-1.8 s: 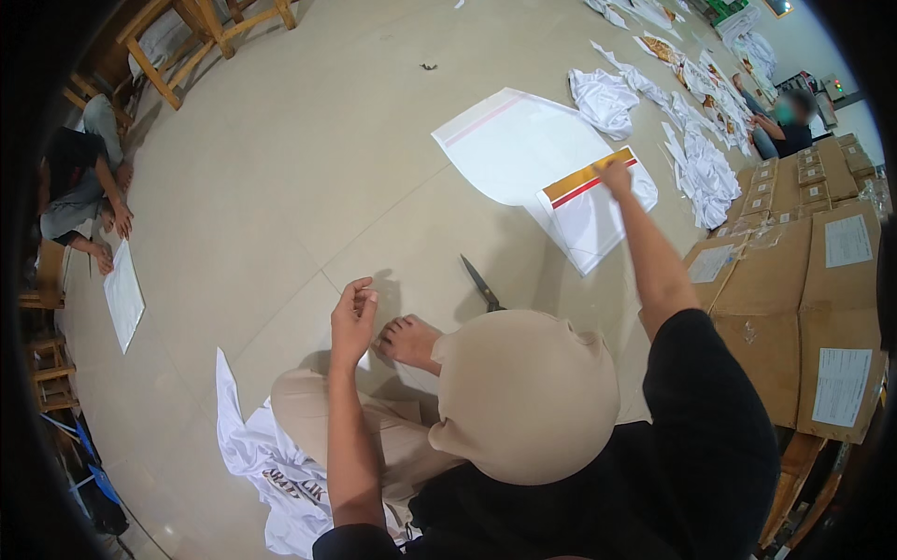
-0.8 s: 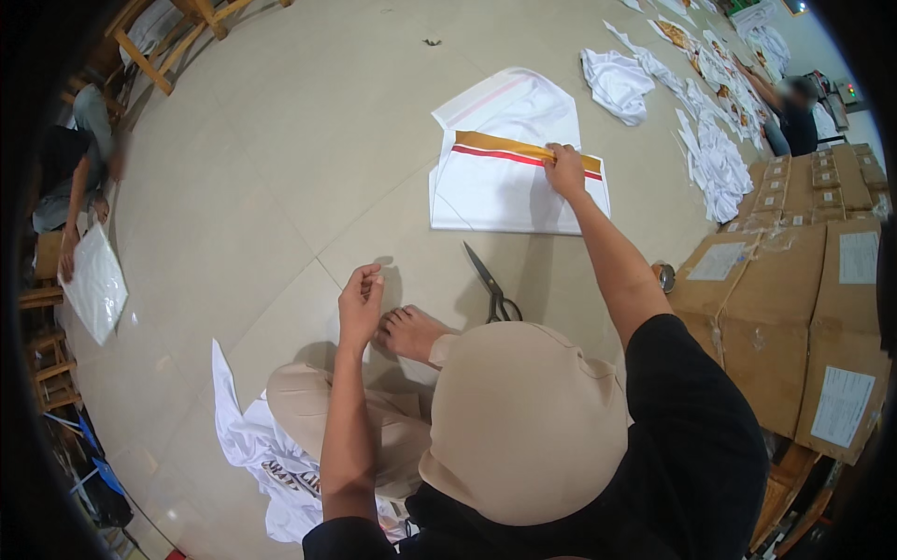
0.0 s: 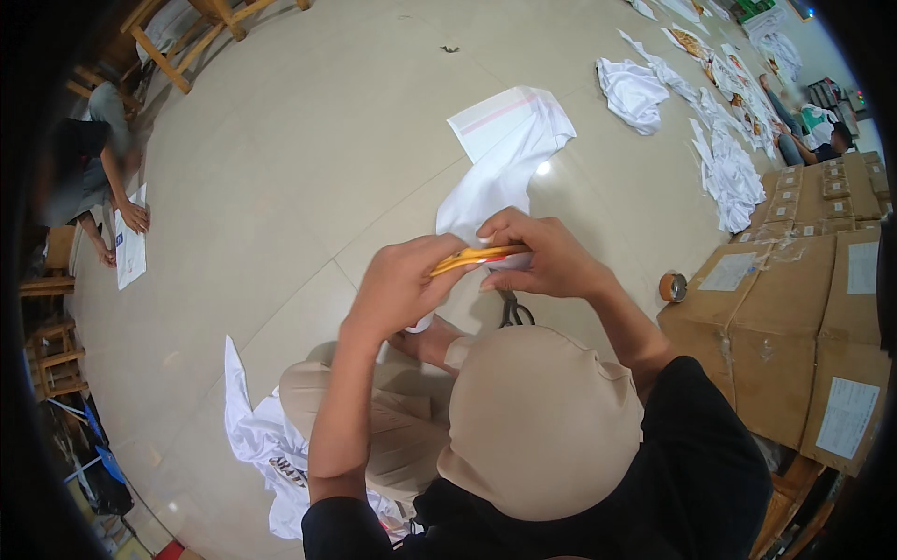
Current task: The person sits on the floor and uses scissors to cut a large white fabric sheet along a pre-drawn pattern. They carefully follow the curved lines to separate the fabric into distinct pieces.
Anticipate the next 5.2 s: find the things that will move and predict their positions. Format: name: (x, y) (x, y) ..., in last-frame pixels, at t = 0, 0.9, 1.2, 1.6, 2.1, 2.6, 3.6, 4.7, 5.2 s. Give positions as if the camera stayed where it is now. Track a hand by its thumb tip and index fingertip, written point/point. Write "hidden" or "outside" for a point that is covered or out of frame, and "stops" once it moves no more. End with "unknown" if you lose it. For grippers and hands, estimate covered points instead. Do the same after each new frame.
white fabric sheet with gold and red stripes: (493, 189) (316, 192) (294, 225) (373, 230) (385, 177) (397, 178) (323, 140) (382, 188) (382, 188)
left hand: (458, 269)/(458, 252) (133, 231)/(140, 209) (104, 282)/(106, 258) (145, 305)/(150, 291) (277, 252)/(250, 257) (269, 277)/(273, 282) (198, 263)/(191, 275) (185, 281)/(173, 245) (434, 498)/(454, 418)
right hand: (491, 275)/(490, 250) (471, 143)/(454, 133) (493, 172)/(494, 169) (535, 73)/(543, 67) (483, 113)/(503, 93) (517, 177)/(533, 173) (518, 70)/(521, 68) (516, 132)/(513, 71) (589, 168)/(593, 14)

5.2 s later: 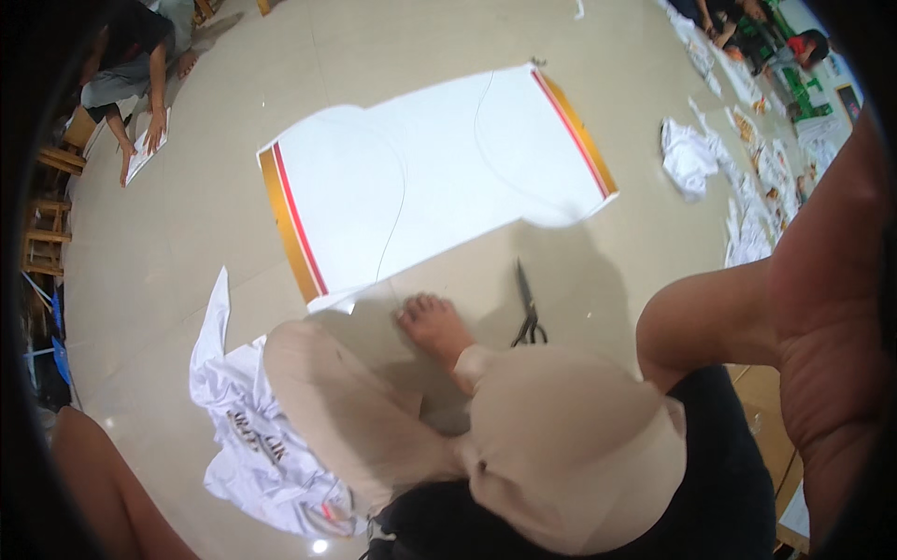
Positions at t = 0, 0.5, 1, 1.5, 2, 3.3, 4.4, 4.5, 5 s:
white fabric sheet with gold and red stripes: (437, 175) (437, 175) (437, 175) (437, 175) (437, 175) (417, 125) (405, 125) (401, 124) (388, 129)
black scissors: (528, 308) (528, 308) (528, 308) (532, 314) (504, 311) (452, 288) (448, 270) stops
left hand: (566, 497)/(657, 383) outside/(621, 415) (331, 279)/(329, 256) (426, 280)/(418, 254) (434, 281)/(436, 277) (431, 264)/(435, 275) stops

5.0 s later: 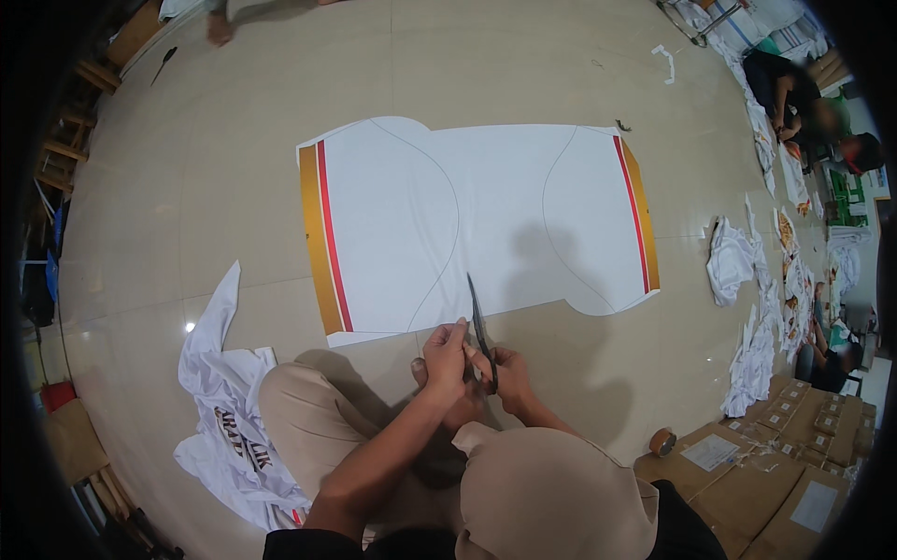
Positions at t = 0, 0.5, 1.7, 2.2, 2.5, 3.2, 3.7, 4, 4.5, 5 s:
black scissors: (481, 330) (482, 331) (480, 303) (477, 282) (477, 278) (474, 262) (474, 260) stops
right hand: (472, 348)/(484, 367) (473, 350)/(485, 371) (469, 322)/(482, 341) (465, 302)/(481, 320) (464, 294)/(479, 312) (462, 278)/(476, 297) (461, 275)/(477, 296) (461, 271)/(476, 293) stops

